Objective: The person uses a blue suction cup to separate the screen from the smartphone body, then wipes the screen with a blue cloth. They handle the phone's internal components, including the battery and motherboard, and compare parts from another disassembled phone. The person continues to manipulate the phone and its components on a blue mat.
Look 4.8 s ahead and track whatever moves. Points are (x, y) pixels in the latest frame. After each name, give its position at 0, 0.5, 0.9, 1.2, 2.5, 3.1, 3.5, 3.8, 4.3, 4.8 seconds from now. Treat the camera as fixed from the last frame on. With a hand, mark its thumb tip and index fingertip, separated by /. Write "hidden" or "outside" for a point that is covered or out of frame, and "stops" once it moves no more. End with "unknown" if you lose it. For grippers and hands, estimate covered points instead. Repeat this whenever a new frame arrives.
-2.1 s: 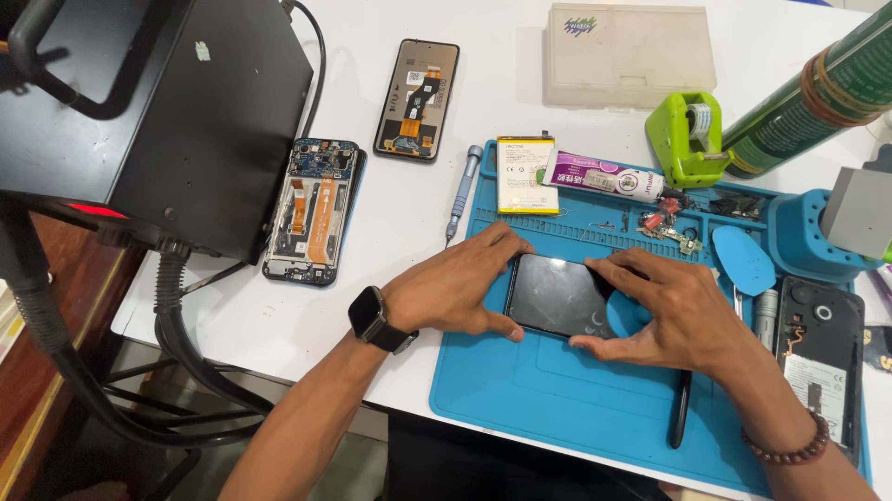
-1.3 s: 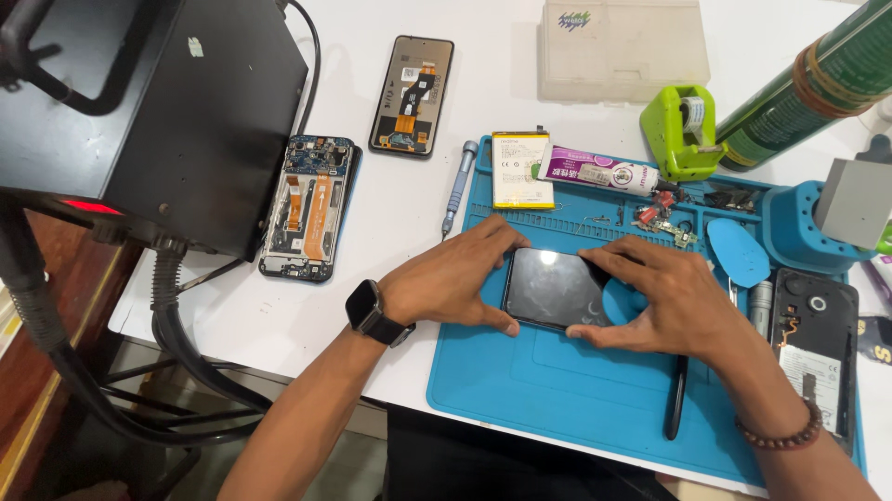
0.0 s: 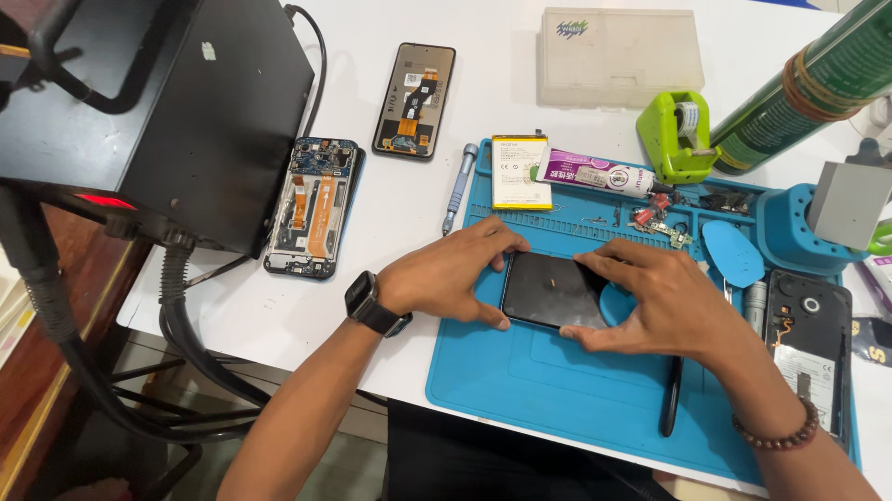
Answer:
flat blue plastic pry card: (733, 253) (733, 253) (723, 245) (719, 248) (471, 330) (471, 325) (470, 316) (469, 308) (465, 275) (471, 268)
left hand: (501, 334)/(521, 249) (516, 252)/(514, 225) (600, 274)/(597, 256) (612, 282)/(611, 259) (480, 324)/(468, 304) (478, 316)/(468, 300) (478, 310)/(467, 290) (481, 302)/(469, 275) (476, 274)/(465, 246) (484, 263)/(472, 236)
right hand: (575, 334)/(587, 260) (565, 344)/(582, 263) (721, 254)/(746, 232) (722, 245)/(743, 211) (573, 333)/(586, 253) (559, 341)/(576, 255) (564, 341)/(577, 261) (565, 344)/(574, 261) stops

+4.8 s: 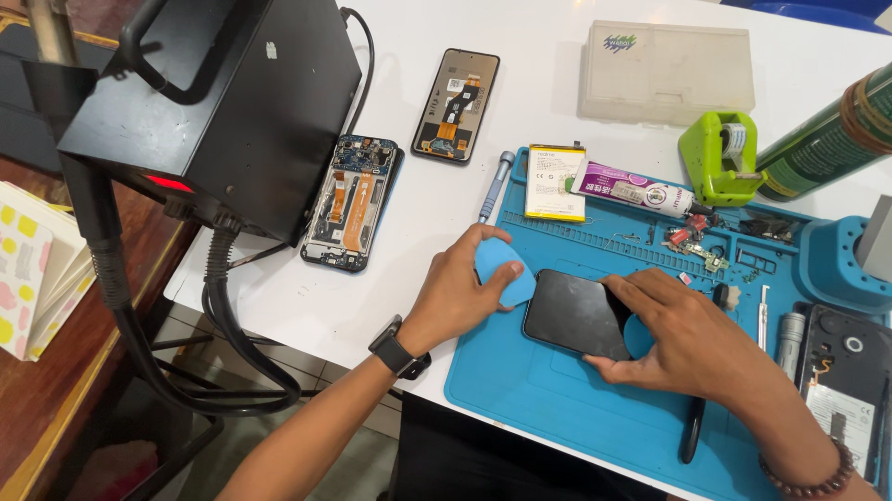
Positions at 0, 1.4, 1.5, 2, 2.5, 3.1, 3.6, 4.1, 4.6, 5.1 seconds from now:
flat blue plastic pry card: (505, 273) (500, 310) (499, 311) (502, 324) (503, 332) (506, 337) (508, 339) (502, 342) (514, 350) (523, 357)
left hand: (519, 269)/(508, 242) (517, 311)/(513, 281) (517, 312)/(514, 283) (526, 329)/(521, 294) (522, 331)/(508, 300) (524, 331)/(510, 302) (526, 333)/(508, 304) (515, 330)/(506, 301) (522, 333)/(500, 312) (526, 334)/(511, 319)

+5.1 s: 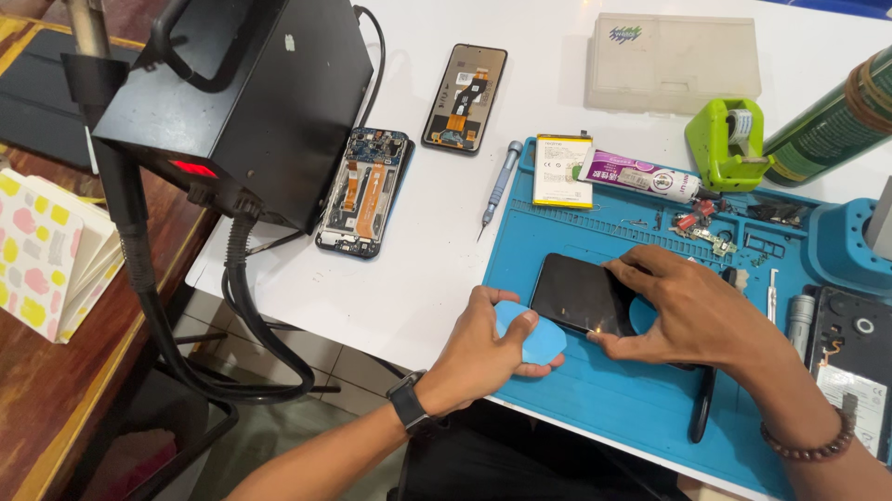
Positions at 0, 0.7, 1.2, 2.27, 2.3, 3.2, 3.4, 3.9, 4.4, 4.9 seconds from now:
black smartphone with loose screen: (594, 299) (592, 301) (596, 301) (596, 300) (595, 299) (613, 284) (617, 266) (552, 244) (529, 241) (522, 233)
blue suction cup: (643, 315) (643, 315) (643, 315) (643, 315) (643, 315) (654, 280) (637, 259) (525, 237) (503, 222) (493, 215)
flat blue plastic pry card: (531, 333) (525, 329) (518, 323) (462, 224) stops
left hand: (533, 314)/(519, 302) (534, 311)/(514, 294) (523, 303)/(513, 290) (470, 208)/(467, 182) (466, 207)/(459, 177) (584, 337)/(625, 243) (573, 329)/(611, 233) (534, 323)/(569, 228) (530, 318)/(560, 229) (528, 317)/(558, 232)
right hand: (599, 341)/(611, 262) (596, 345)/(611, 266) (599, 347)/(608, 267) (592, 341)/(605, 261) (593, 340)/(606, 260) (596, 327)/(624, 214) (800, 190)/(766, 173) (579, 338)/(574, 273) (572, 336)/(571, 273) (547, 341)/(558, 275)

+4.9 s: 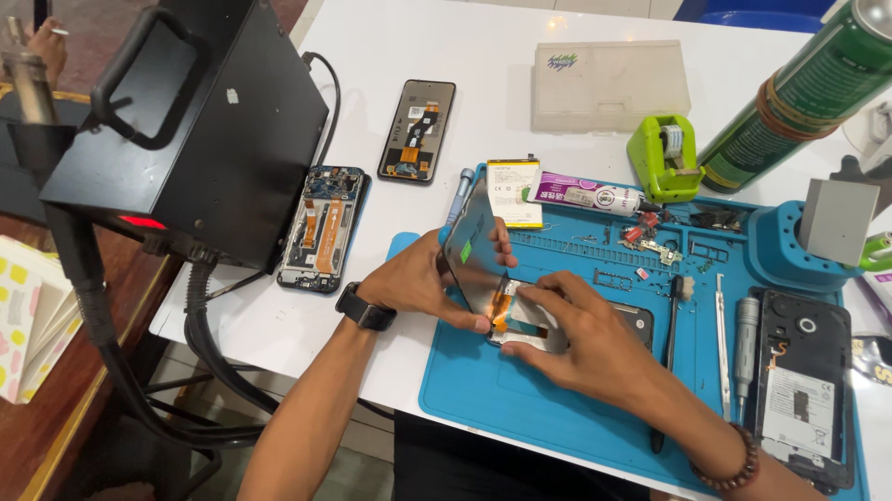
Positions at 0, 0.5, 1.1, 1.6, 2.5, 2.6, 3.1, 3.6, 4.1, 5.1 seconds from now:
black smartphone with loose screen: (475, 250) (477, 259) (459, 269) (451, 263) (452, 264) (451, 267) (451, 272) (458, 277) (460, 279) (562, 290)
blue suction cup: (445, 235) (446, 239) hidden hidden hidden hidden hidden hidden hidden (580, 288)
left hand: (484, 332)/(509, 247) (480, 334)/(511, 251) (485, 340)/(495, 256) (486, 335)/(495, 248) (488, 336)/(495, 243) (488, 335)/(495, 243) (490, 340)/(497, 247) (496, 348)/(505, 255) (501, 349)/(509, 258) (528, 349)/(563, 247)
right hand: (506, 355)/(515, 288) (502, 352)/(513, 284) (502, 348)/(512, 278) (503, 347)/(513, 281) (541, 285)/(526, 280) (543, 295)/(533, 296) (549, 278)/(546, 281) (555, 285)/(545, 276) (546, 286)/(549, 276) (640, 252)/(648, 244)

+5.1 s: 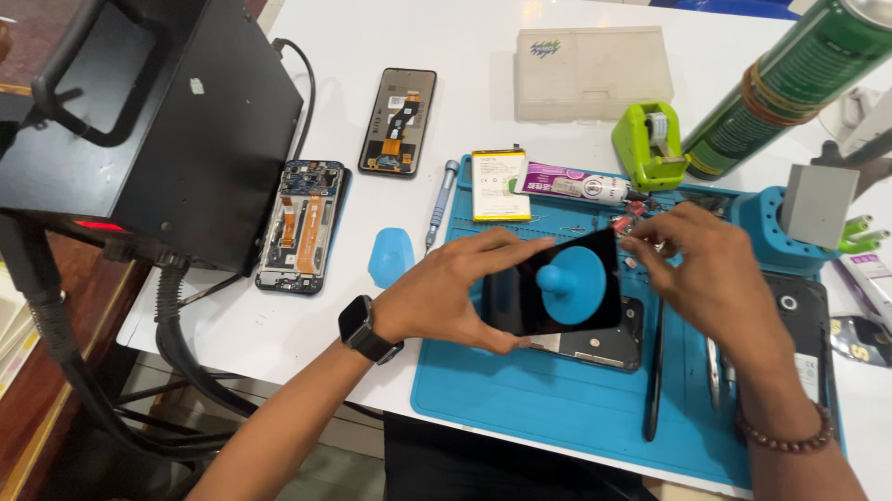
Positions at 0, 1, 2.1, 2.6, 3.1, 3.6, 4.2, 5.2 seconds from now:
black smartphone with loose screen: (552, 287) (575, 321) (570, 324) (564, 322) (564, 299) (559, 324) (562, 334) (567, 347)
blue suction cup: (569, 284) (605, 324) (604, 325) (599, 324) (605, 301) (559, 279) (559, 287) (569, 304)
left hand: (519, 347)/(551, 244) (535, 365)/(570, 285) (532, 362)/(565, 282) (526, 365)/(551, 271) (538, 312)/(543, 277) (553, 352)/(529, 294) (555, 344)/(515, 264) (555, 347)/(526, 270)
right hand: (627, 246)/(634, 237) (651, 326)/(639, 282) (604, 352)/(596, 314) (601, 365)/(595, 304) (610, 372)/(591, 240) (558, 294)/(574, 219) (548, 304)/(573, 263) (698, 252)/(720, 258)

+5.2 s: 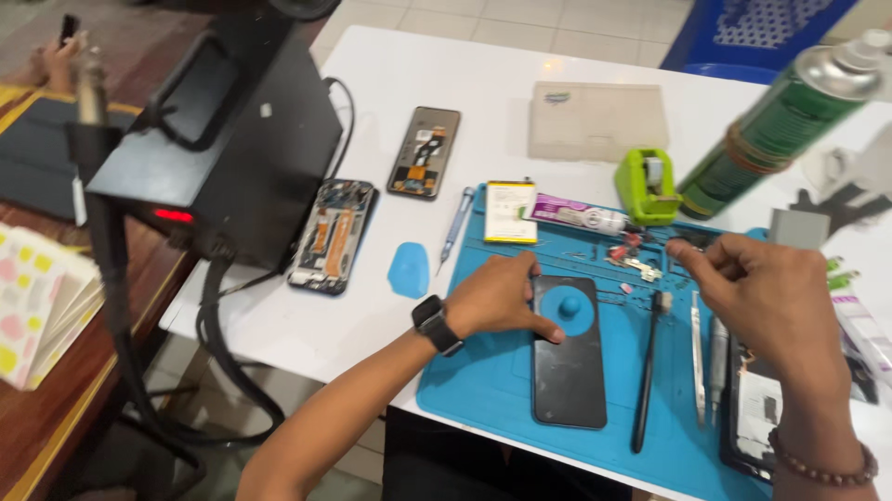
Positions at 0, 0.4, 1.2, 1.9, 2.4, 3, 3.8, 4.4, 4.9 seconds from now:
black smartphone with loose screen: (567, 351) (573, 353) (575, 348) (575, 348) (575, 348) (575, 348) (580, 341) (535, 308) (534, 348)
blue suction cup: (567, 309) (567, 309) (567, 309) (572, 307) (569, 304) (696, 290) (719, 283) (719, 283) hidden
thin silver metal pry tool: (697, 356) (697, 356) (702, 341) (538, 330) (553, 328) (486, 247) (499, 249) stops
black toothbrush: (648, 372) (648, 372) (648, 372) (648, 372) (648, 372) (648, 372) (710, 365) (636, 404) (636, 422)
left hand: (556, 345)/(534, 278) (557, 323)/(551, 274) (588, 292)/(587, 270) (507, 346)/(509, 338) (524, 345)/(528, 333) (493, 278)/(476, 259) (579, 311)/(566, 267) (550, 252)/(546, 232) (545, 299)/(531, 271)
right hand: (688, 264)/(708, 273) (682, 317)/(692, 296) (671, 329)/(708, 286) (583, 328)/(582, 291) (582, 317)/(585, 291) (699, 288)/(728, 270) (685, 352)/(713, 340) (619, 420)/(626, 404) (650, 286)/(632, 272)

